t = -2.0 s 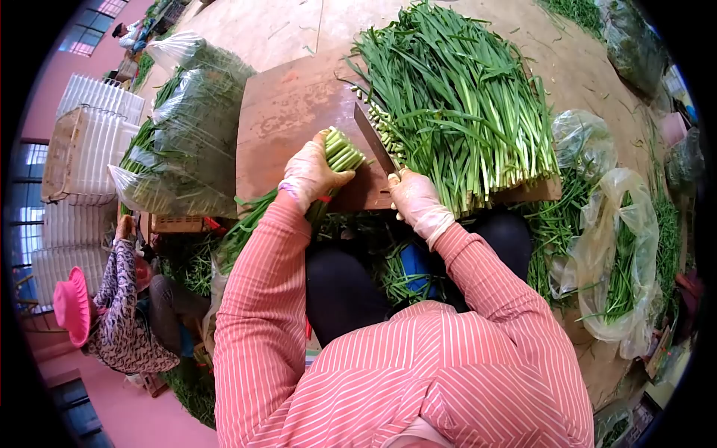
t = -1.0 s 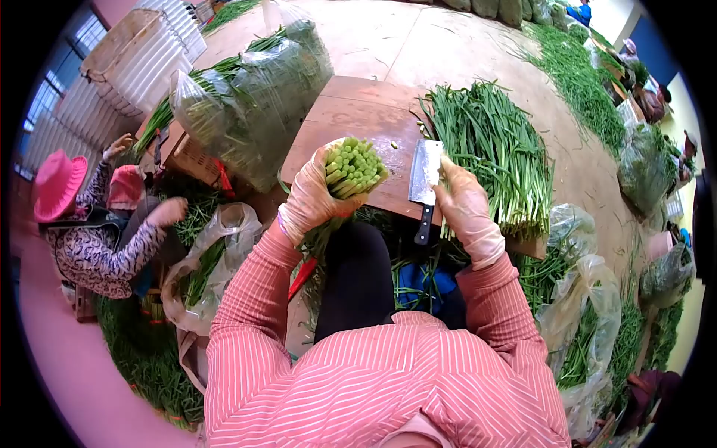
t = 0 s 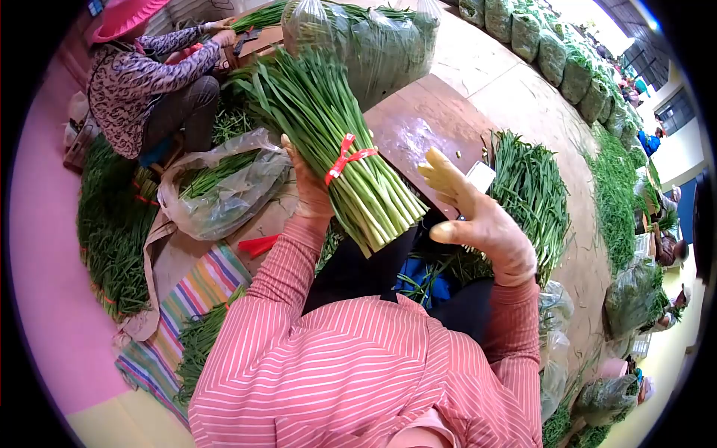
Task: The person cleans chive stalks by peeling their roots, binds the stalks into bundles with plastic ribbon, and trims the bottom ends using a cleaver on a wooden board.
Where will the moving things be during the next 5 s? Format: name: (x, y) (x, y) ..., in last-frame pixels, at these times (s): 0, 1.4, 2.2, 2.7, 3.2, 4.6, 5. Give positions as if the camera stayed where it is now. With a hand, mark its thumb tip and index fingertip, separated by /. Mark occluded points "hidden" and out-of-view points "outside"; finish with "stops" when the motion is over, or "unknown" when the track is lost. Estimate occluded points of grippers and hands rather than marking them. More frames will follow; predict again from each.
chive bundle tied with red ribbon: (330, 146) (166, 295) (114, 274) (133, 321) (340, 181) outside outside
left hand: (285, 142)/(338, 121) (150, 303)/(160, 285) (160, 255)/(158, 203) (210, 250)/(246, 211) (307, 186)/(337, 162) (540, 354)/(527, 344) (526, 340)/(509, 327)
right hand: (429, 241)/(437, 155) (303, 213)/(292, 170) (280, 254)/(282, 176) (292, 297)/(299, 248) (354, 247)/(406, 158) outside outside

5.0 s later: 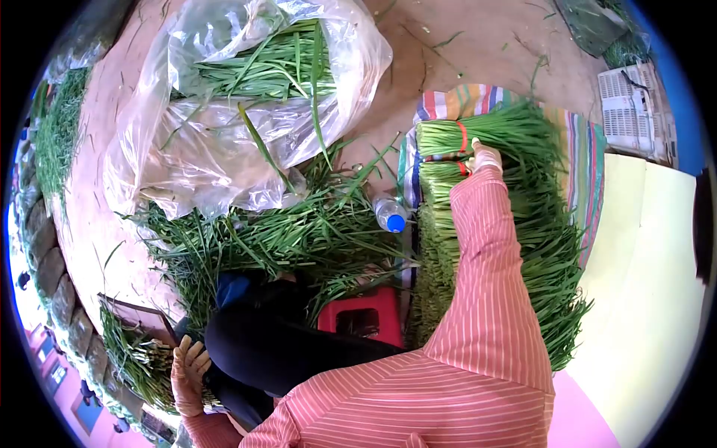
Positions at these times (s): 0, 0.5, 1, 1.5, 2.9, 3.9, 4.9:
chive bundle tied with red ribbon: (484, 134) (472, 136) (475, 136) (450, 261) hidden hidden hidden
steel cleaver with black handle: (201, 411) (201, 411) (201, 411) (201, 411) (242, 408) (202, 284) (187, 392)
left hand: (172, 355)/(188, 338) (186, 362)/(195, 351) (195, 375)/(200, 363) (222, 425)/(214, 409) outside (310, 376)/(304, 358) (194, 411)/(193, 409)
right hand: (471, 140)/(474, 154) (447, 161)/(451, 119) (453, 154)/(448, 122) (284, 240)/(275, 219) (227, 412)/(227, 415) (191, 290)/(174, 273) (218, 406)/(201, 406)

